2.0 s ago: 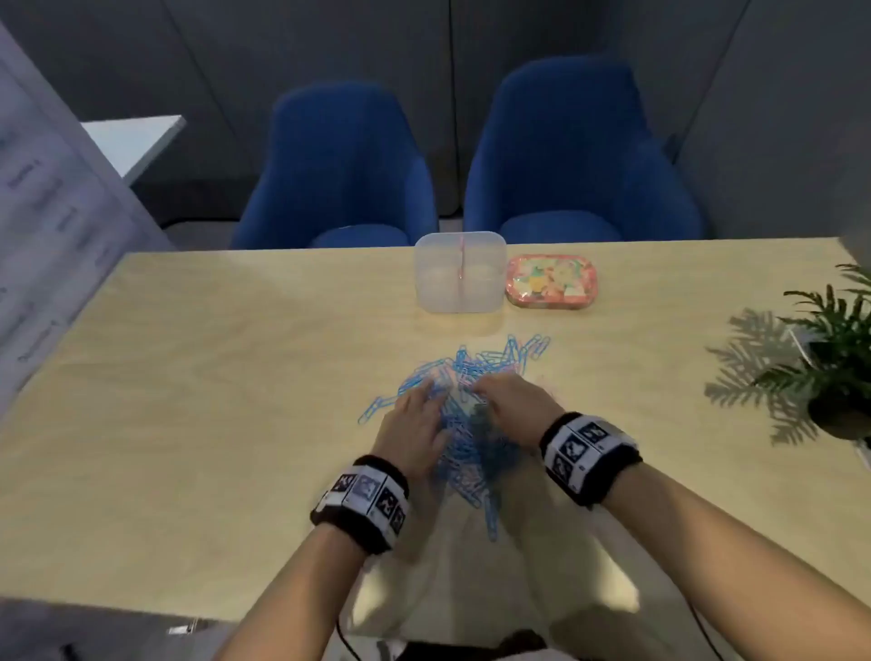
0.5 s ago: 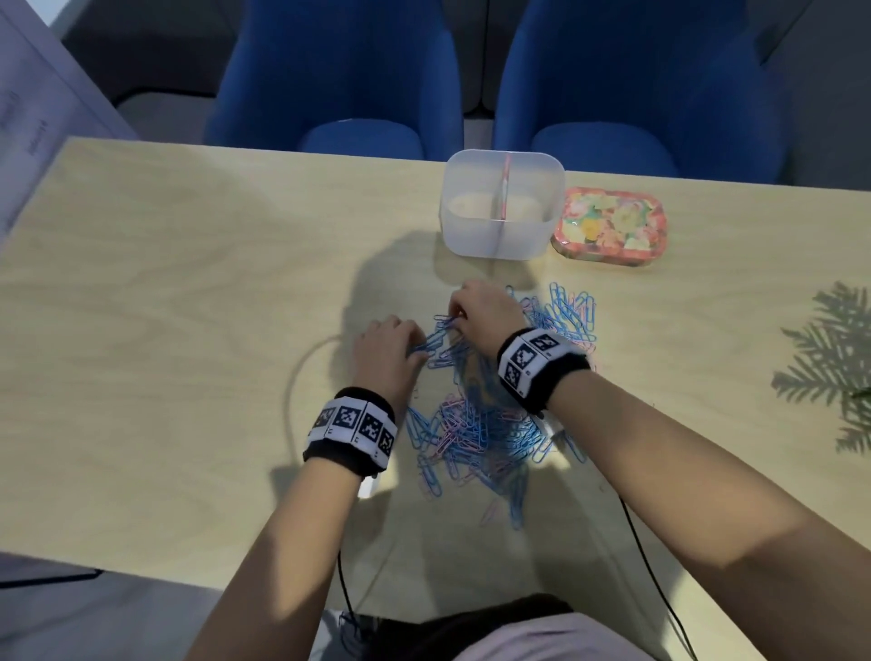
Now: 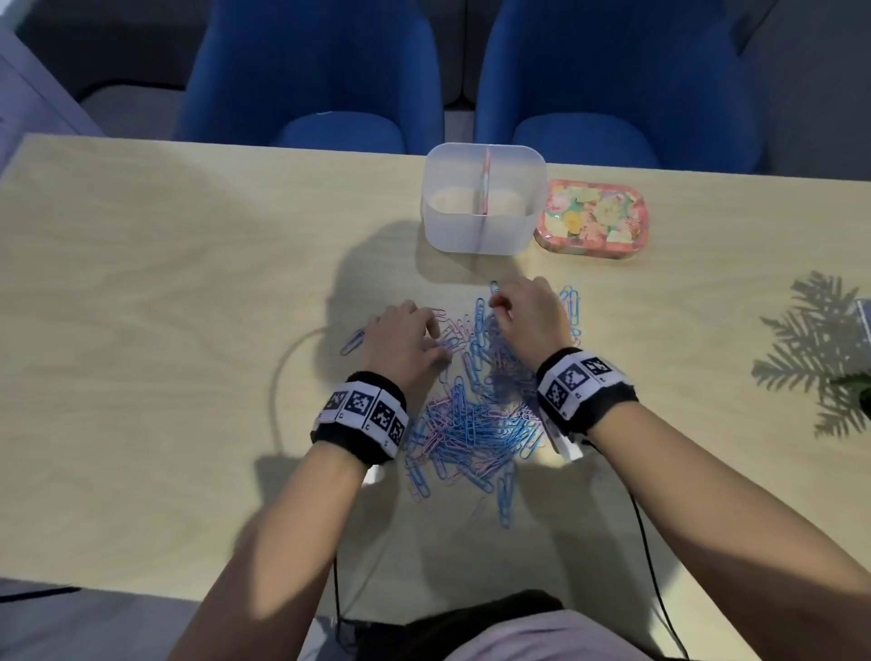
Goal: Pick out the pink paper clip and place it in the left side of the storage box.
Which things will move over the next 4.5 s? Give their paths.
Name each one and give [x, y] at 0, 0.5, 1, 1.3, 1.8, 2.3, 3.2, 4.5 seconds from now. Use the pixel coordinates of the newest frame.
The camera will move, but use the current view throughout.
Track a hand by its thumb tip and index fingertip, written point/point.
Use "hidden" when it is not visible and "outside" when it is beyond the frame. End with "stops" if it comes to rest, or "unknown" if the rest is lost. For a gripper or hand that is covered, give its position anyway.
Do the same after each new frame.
left hand: [454, 348]/[434, 335] [439, 340]/[434, 336] [453, 330]/[441, 322] [419, 320]/[414, 325] [397, 321]/[394, 304] [438, 345]/[432, 306] [443, 340]/[445, 328] [448, 177]/[452, 185]
right hand: [502, 303]/[493, 305] [491, 354]/[485, 358] [466, 351]/[470, 354] [463, 326]/[464, 332] [448, 358]/[444, 357] [473, 316]/[470, 312] [451, 335]/[459, 332] [454, 327]/[464, 323]

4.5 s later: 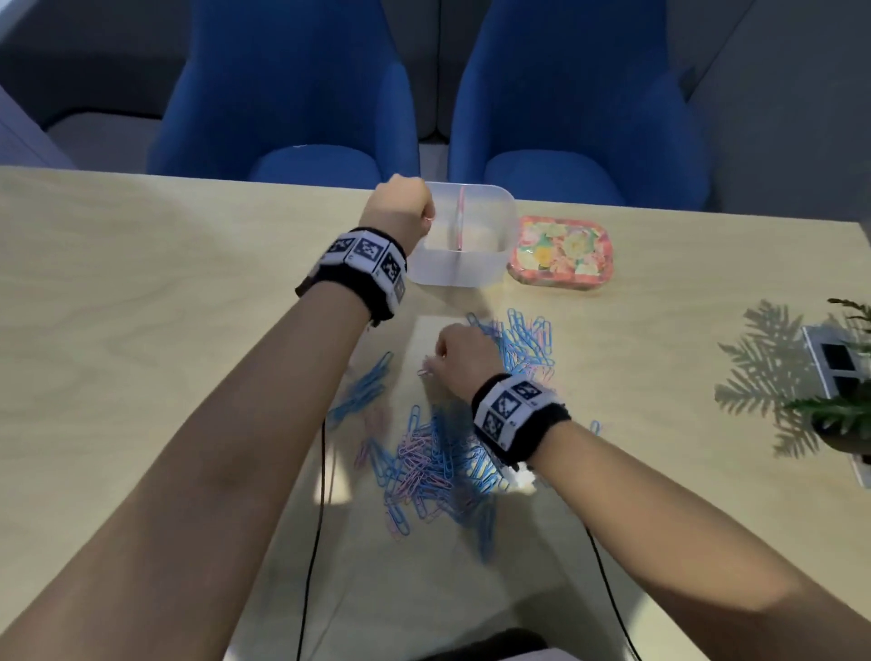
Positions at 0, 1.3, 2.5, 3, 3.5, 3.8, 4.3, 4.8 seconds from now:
small bunch of blue paper clips: [362, 388] [362, 388] [362, 388] [336, 374] [409, 401] stops
left hand: [424, 215]/[428, 222] [377, 400]/[370, 407] [353, 425]/[346, 434] [354, 440]/[350, 442] [317, 399]/[322, 408] [295, 377]/[310, 370] [335, 393]/[326, 387] [337, 369]/[332, 371]
right hand: [432, 359]/[441, 354] [458, 358]/[452, 363] [362, 443]/[377, 438] [353, 376]/[368, 361] [349, 356]/[356, 352] [364, 365]/[378, 366] [397, 336]/[404, 343] [346, 370]/[359, 365]

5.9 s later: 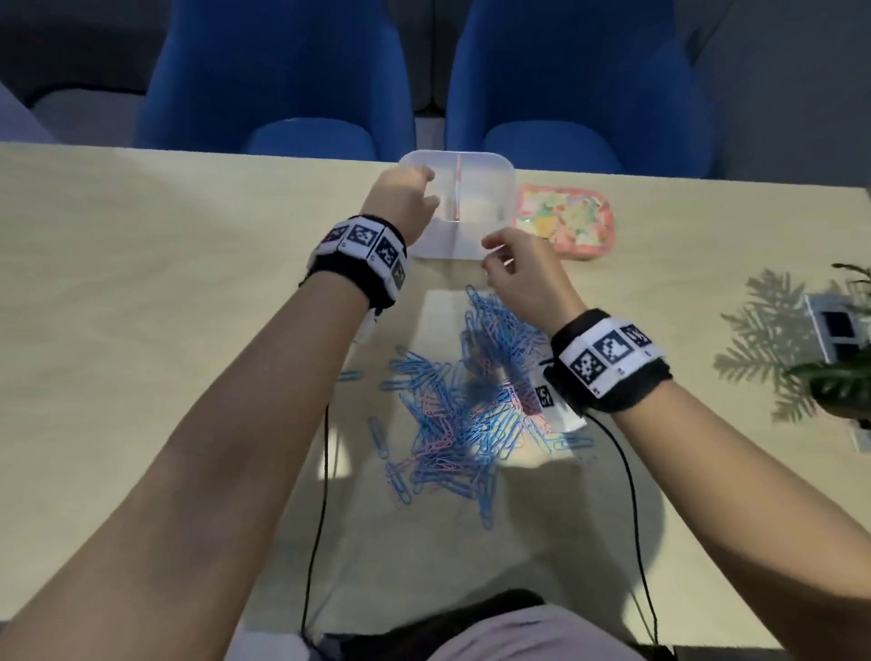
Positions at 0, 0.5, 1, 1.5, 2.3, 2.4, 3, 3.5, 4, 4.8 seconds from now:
few pink paper clips: hidden hidden hidden hidden hidden hidden [455, 402] [470, 426] [518, 371] [466, 274]
left hand: [429, 193]/[428, 175] [411, 391]/[401, 384] [426, 408]/[416, 403] [427, 443]/[417, 440] [371, 401]/[357, 424] [387, 415]/[369, 432] [408, 444]/[401, 440] [394, 430]/[390, 423] [374, 434]/[370, 428] [352, 419]/[346, 422]
right hand: [494, 258]/[480, 248] [424, 403]/[411, 395] [479, 373]/[472, 371] [434, 417]/[455, 419] [447, 393]/[458, 394] [451, 381]/[460, 375] [453, 418]/[440, 410] [469, 440]/[466, 438] [500, 361]/[501, 359] [450, 257]/[450, 264]

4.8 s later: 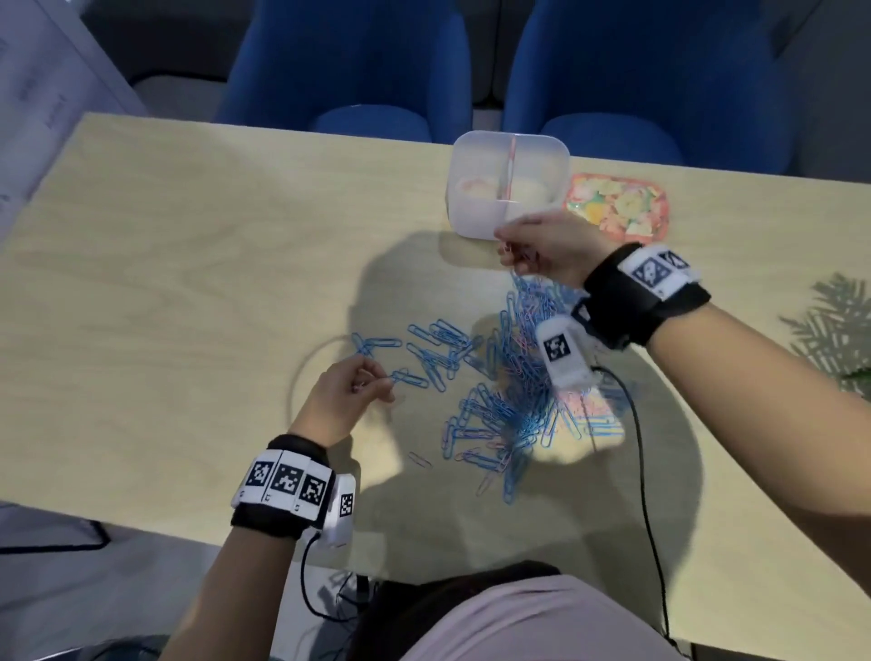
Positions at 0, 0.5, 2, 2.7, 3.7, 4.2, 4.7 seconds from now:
few pink paper clips: [512, 249] [482, 153] hidden hidden hidden hidden hidden
pink paper clip: hidden hidden [549, 312] [520, 315] [527, 304] [517, 268] hidden
left hand: [391, 380]/[385, 382] [407, 352]/[411, 361] [523, 203]/[515, 213] [509, 290]/[520, 267] [518, 302]/[546, 288] [427, 313]/[443, 303] [433, 461]/[429, 442]
right hand: [497, 232]/[498, 238] [482, 153]/[475, 160] [564, 307]/[542, 317] [540, 321]/[520, 325] [533, 308]/[524, 313] [521, 246]/[513, 253] [468, 322]/[458, 324]

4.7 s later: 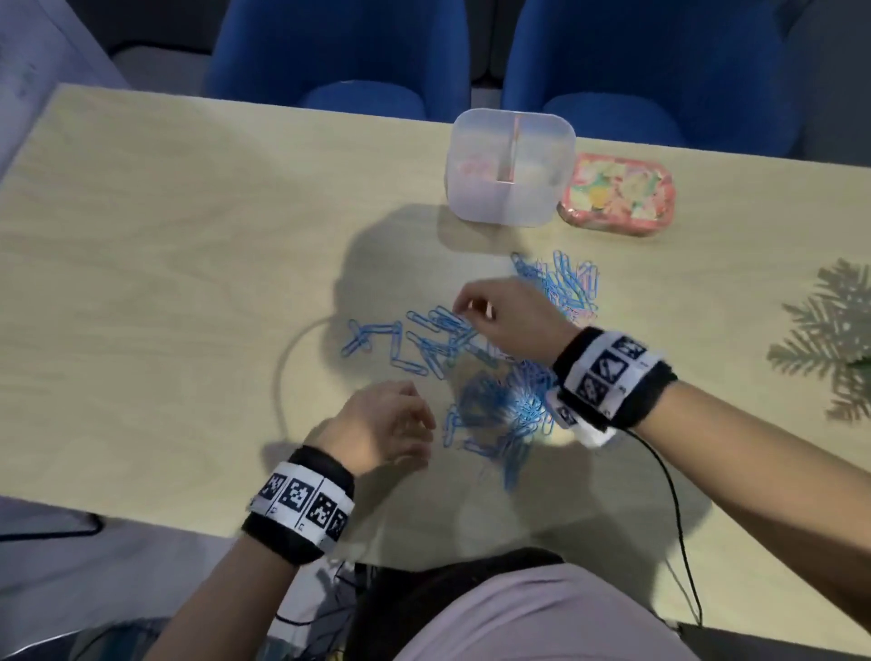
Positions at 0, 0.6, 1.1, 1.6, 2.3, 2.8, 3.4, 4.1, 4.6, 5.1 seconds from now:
pile of blue and pink paper clips: [524, 375] [542, 338] [553, 351] stops
few pink paper clips: hidden hidden hidden hidden [632, 425] hidden hidden [630, 435] [606, 447] [558, 242]
left hand: [433, 450]/[428, 431] [433, 408]/[443, 402] [453, 419]/[437, 406] [457, 417]/[460, 416] [482, 430]/[478, 426] [494, 427]/[485, 417] [462, 383]/[455, 375] [500, 410]/[498, 398] [494, 413]/[479, 406] [498, 417]/[486, 412]
right hand: [469, 309]/[459, 311] [514, 390]/[508, 388] [486, 468]/[484, 458] [559, 419]/[547, 423] [616, 393]/[618, 391] [528, 412]/[539, 399] [515, 404]/[516, 399] [634, 434]/[659, 452] [602, 453]/[616, 466] [567, 229]/[567, 242]

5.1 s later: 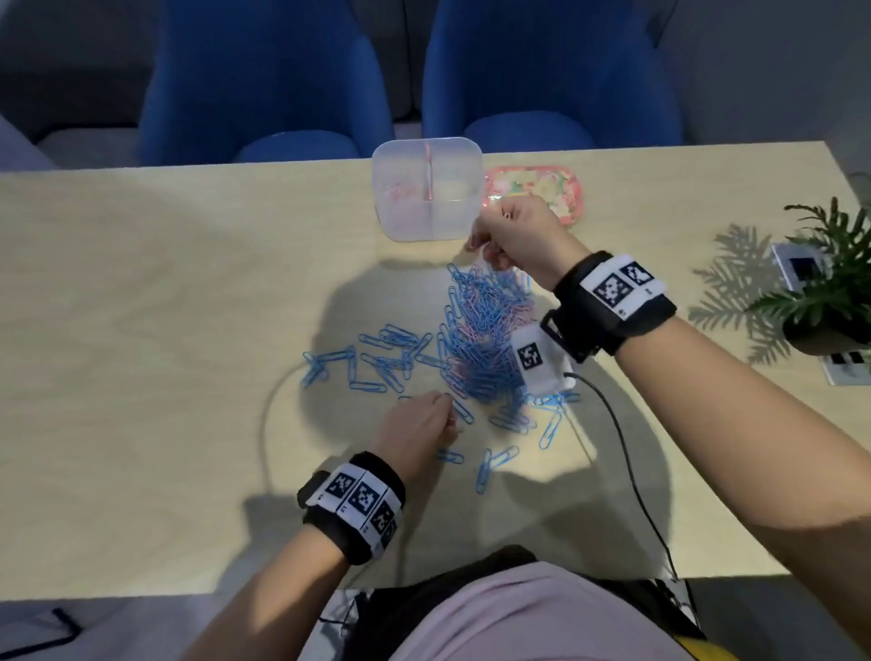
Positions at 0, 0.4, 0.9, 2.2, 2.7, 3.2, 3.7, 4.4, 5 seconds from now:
few pink paper clips: [475, 245] [410, 178] hidden hidden hidden hidden hidden hidden hidden
left hand: [459, 418]/[448, 416] [404, 355]/[397, 360] [404, 169]/[396, 161] [451, 286]/[447, 286] [408, 278]/[404, 281] [449, 286]/[437, 292] [457, 289]/[448, 284] [471, 237]/[463, 251] [474, 274]/[462, 274]
right hand: [482, 233]/[481, 244] [405, 150]/[403, 147] [514, 240]/[505, 243] [557, 273]/[553, 277] [505, 275]/[507, 279] [519, 274]/[519, 283] [544, 257]/[545, 272] [561, 258]/[564, 269] [580, 282]/[573, 281]

